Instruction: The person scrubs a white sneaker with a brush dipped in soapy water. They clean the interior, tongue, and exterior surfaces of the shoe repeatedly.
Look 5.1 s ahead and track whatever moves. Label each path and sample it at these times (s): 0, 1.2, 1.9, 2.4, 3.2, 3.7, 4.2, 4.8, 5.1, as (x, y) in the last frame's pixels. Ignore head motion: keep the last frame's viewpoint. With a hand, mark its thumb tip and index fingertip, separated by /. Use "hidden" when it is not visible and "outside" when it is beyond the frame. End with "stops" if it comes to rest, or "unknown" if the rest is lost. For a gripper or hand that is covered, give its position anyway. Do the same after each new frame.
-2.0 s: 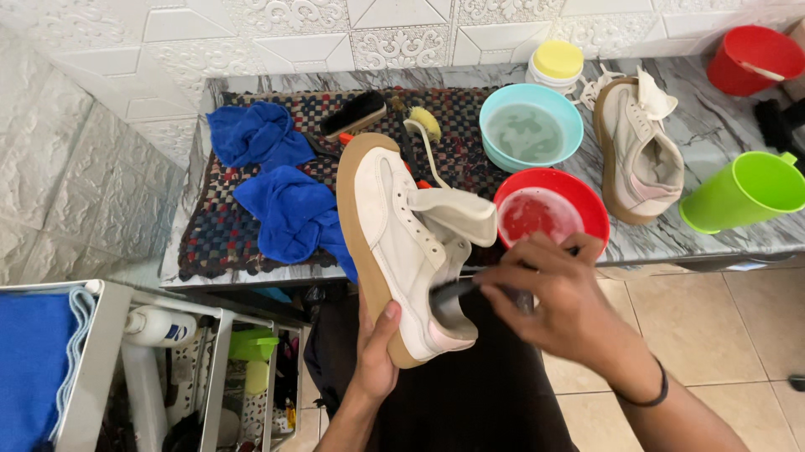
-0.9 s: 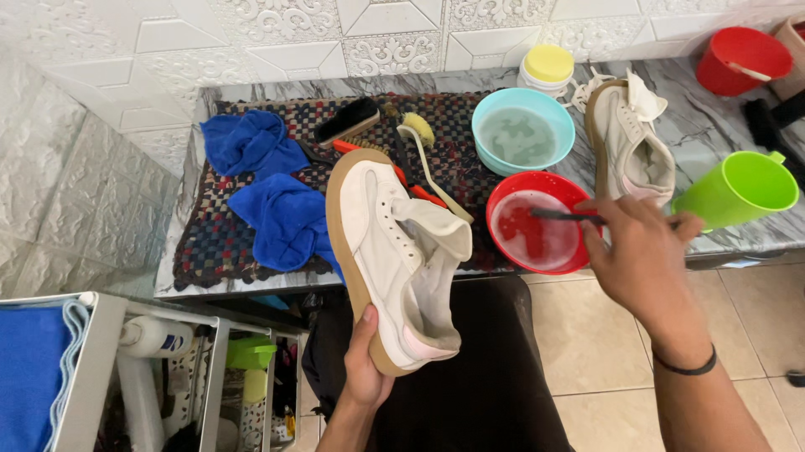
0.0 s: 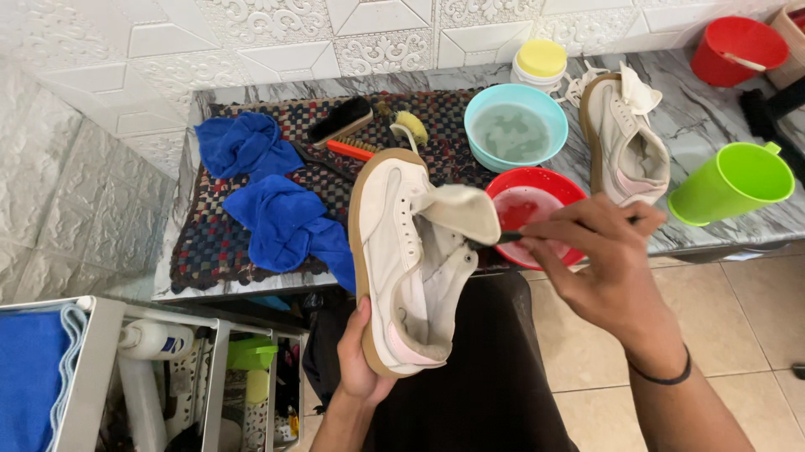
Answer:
white sneaker with tan sole: (405, 264) (407, 264) (406, 268) (406, 269) (406, 267) (408, 267) (401, 266) (398, 265) (384, 257)
black cleaning brush: (538, 235) (505, 269) (499, 271) (529, 226) (508, 256) (527, 216) (571, 210) (516, 267) (495, 288)
left hand: (365, 306)/(399, 282) (369, 308)/(401, 284) (358, 302)/(406, 284) (358, 298)/(409, 285) (361, 297)/(406, 277) (361, 298)/(408, 284) (353, 301)/(401, 283) (359, 307)/(399, 281) (373, 325)/(359, 273)
right hand: (527, 244)/(526, 248) (500, 285)/(494, 283) (490, 287)/(485, 283) (530, 237)/(523, 233) (498, 272)/(496, 270) (525, 229)/(505, 223) (567, 227)/(563, 216) (516, 281)/(516, 279) (489, 300)/(486, 301)

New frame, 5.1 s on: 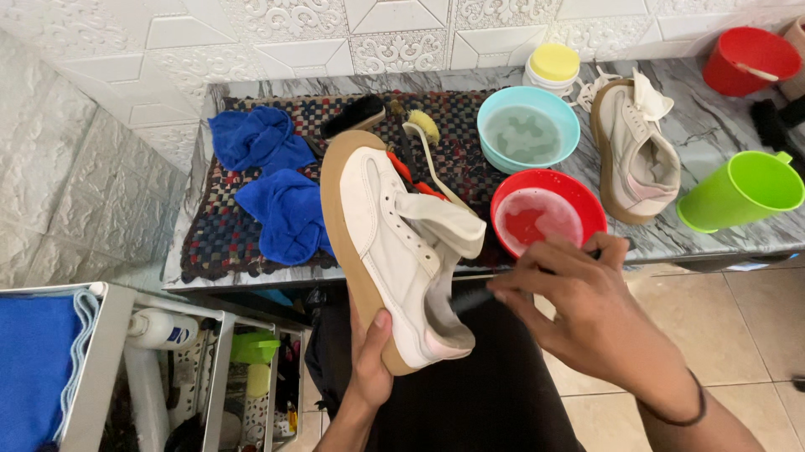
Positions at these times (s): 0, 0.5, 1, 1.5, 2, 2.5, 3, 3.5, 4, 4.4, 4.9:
white sneaker with tan sole: (395, 254) (378, 251) (368, 252) (356, 252) (363, 252) (368, 249) (385, 242) (403, 248) (400, 246) (375, 247) (387, 242)
black cleaning brush: (506, 286) (497, 303) (488, 283) (498, 263) (602, 160) (598, 155) (573, 237) (494, 268) (494, 271) (590, 225) (512, 273)
left hand: (383, 320)/(369, 269) (372, 327)/(355, 271) (372, 340)/(355, 289) (333, 329)/(351, 281) (334, 327)/(355, 285) (355, 321)/(348, 276) (376, 312)/(362, 262) (393, 314)/(376, 260) (393, 313)/(371, 260) (370, 313)/(353, 262) (391, 321)/(361, 259)
right hand: (500, 298)/(496, 300) (493, 312)/(482, 314) (479, 296)/(470, 296) (491, 275)/(482, 268) (585, 172)/(573, 145) (596, 172)/(574, 157) (556, 249)/(553, 248) (478, 294)/(477, 301) (474, 296)/(477, 306) (571, 237)/(568, 235) (500, 285)/(496, 283)

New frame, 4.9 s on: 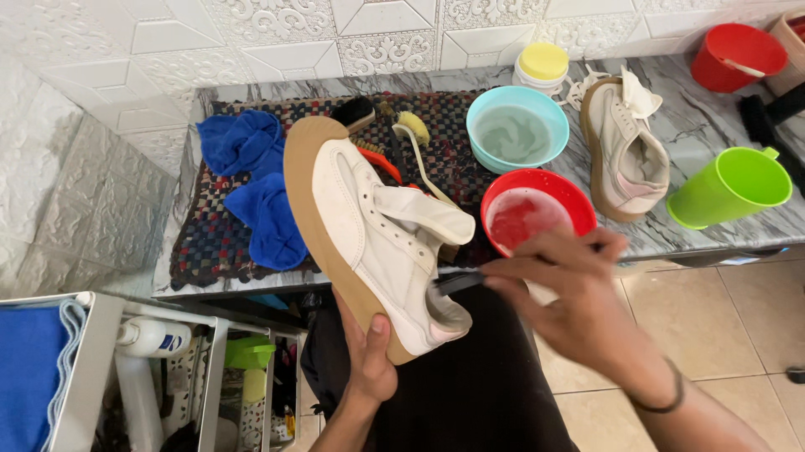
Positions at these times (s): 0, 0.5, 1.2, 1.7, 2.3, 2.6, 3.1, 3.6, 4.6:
white sneaker with tan sole: (375, 244) (365, 243) (330, 245) (368, 243) (362, 237) (344, 241) (364, 243) (351, 244) (347, 244)
black cleaning brush: (501, 272) (488, 294) (511, 268) (482, 278) (475, 278) (468, 283) (480, 264) (512, 262) (470, 285)
left hand: (379, 323)/(349, 261) (370, 326)/(338, 269) (357, 337)/(314, 279) (368, 330)/(343, 267) (363, 331)/(339, 270) (341, 327)/(323, 274) (360, 327)/(340, 269) (346, 322)/(324, 267) (333, 328)/(333, 280)
right hand: (489, 285)/(485, 283) (486, 303)/(480, 304) (503, 277)/(499, 276) (458, 305)/(450, 315) (456, 295)/(448, 291) (457, 296)/(451, 295) (461, 277)/(458, 274) (500, 274)/(493, 278) (463, 298)/(455, 293)

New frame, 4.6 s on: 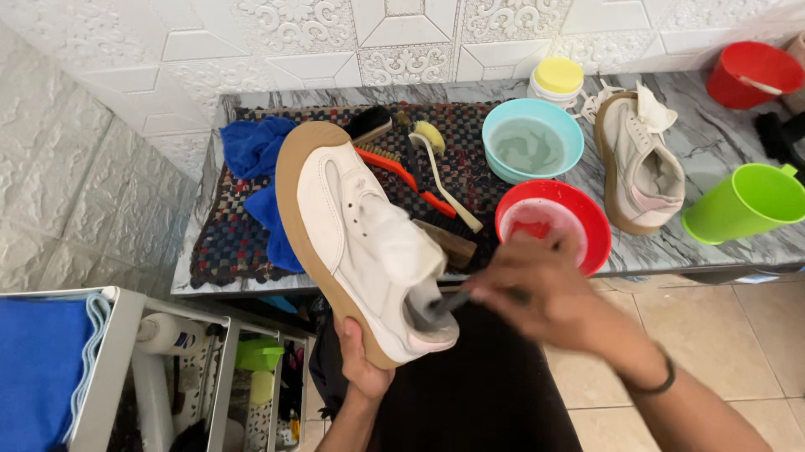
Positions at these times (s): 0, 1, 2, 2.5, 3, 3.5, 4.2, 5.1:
white sneaker with tan sole: (362, 247) (364, 249) (369, 231) (395, 229) (411, 242) (402, 234) (357, 245) (395, 240)
black cleaning brush: (484, 290) (545, 219) (600, 206) (567, 264) (512, 287) (503, 299) (508, 291) (501, 287)
left hand: (347, 329)/(348, 282) (323, 315)/(351, 273) (347, 296)/(367, 259) (371, 293)/(385, 257) (399, 309)/(391, 266) (394, 315)/(381, 273) (379, 348)/(341, 289) (401, 333)/(370, 275)
right hand: (477, 303)/(468, 298) (535, 227)/(524, 214) (602, 227)/(584, 208) (570, 280)/(560, 270) (495, 309)/(475, 308) (507, 320)/(483, 314) (505, 309)/(484, 305) (488, 317)/(470, 315)

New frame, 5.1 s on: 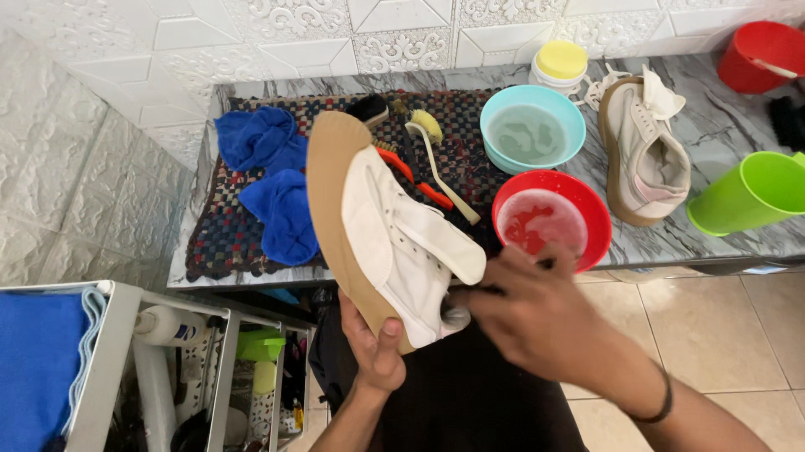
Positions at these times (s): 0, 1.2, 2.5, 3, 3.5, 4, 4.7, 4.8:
white sneaker with tan sole: (387, 236) (357, 234) (381, 238) (385, 238) (378, 236) (376, 235) (408, 233) (408, 232)
black cleaning brush: (496, 284) (589, 194) (487, 286) (505, 268) (554, 231) (590, 229) (494, 288) (493, 292)
left hand: (393, 331)/(363, 272) (348, 317)/(343, 269) (373, 315)/(357, 265) (381, 314)/(360, 262) (371, 317)/(353, 266) (373, 315)/(351, 265) (401, 319)/(389, 276) (398, 317)/(379, 266)
right hand: (482, 314)/(463, 312) (599, 218)/(574, 197) (467, 302)/(469, 304) (487, 278)/(485, 277) (532, 239)/(532, 239) (589, 245)/(572, 224) (483, 309)/(474, 318) (481, 321)/(466, 318)

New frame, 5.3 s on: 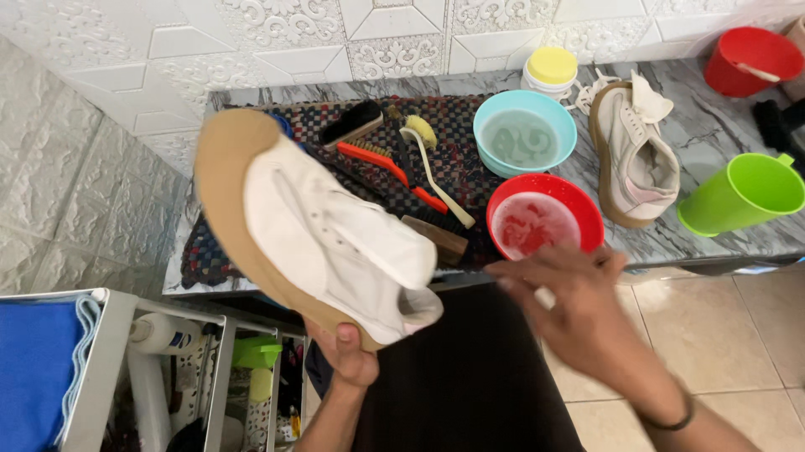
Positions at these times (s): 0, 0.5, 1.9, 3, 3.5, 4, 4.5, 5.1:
white sneaker with tan sole: (317, 234) (316, 248) (315, 241) (329, 221) (327, 228) (306, 242) (301, 242) (307, 241)
black cleaning brush: (518, 272) (506, 284) (582, 180) (578, 230) (507, 275) (498, 281) (494, 285) (515, 259)
left hand: (350, 337)/(310, 278) (357, 348)/(305, 299) (304, 318)/(316, 268) (363, 309)/(317, 265) (384, 311)/(336, 268) (377, 318)/(323, 279) (373, 318)/(311, 285) (371, 316)/(315, 278)
right hand: (506, 291)/(490, 283) (505, 303)/(490, 295) (597, 205)/(569, 181) (592, 250)/(570, 235) (480, 260)/(514, 297) (477, 261)/(509, 296) (469, 265)/(503, 300) (497, 237)/(519, 272)

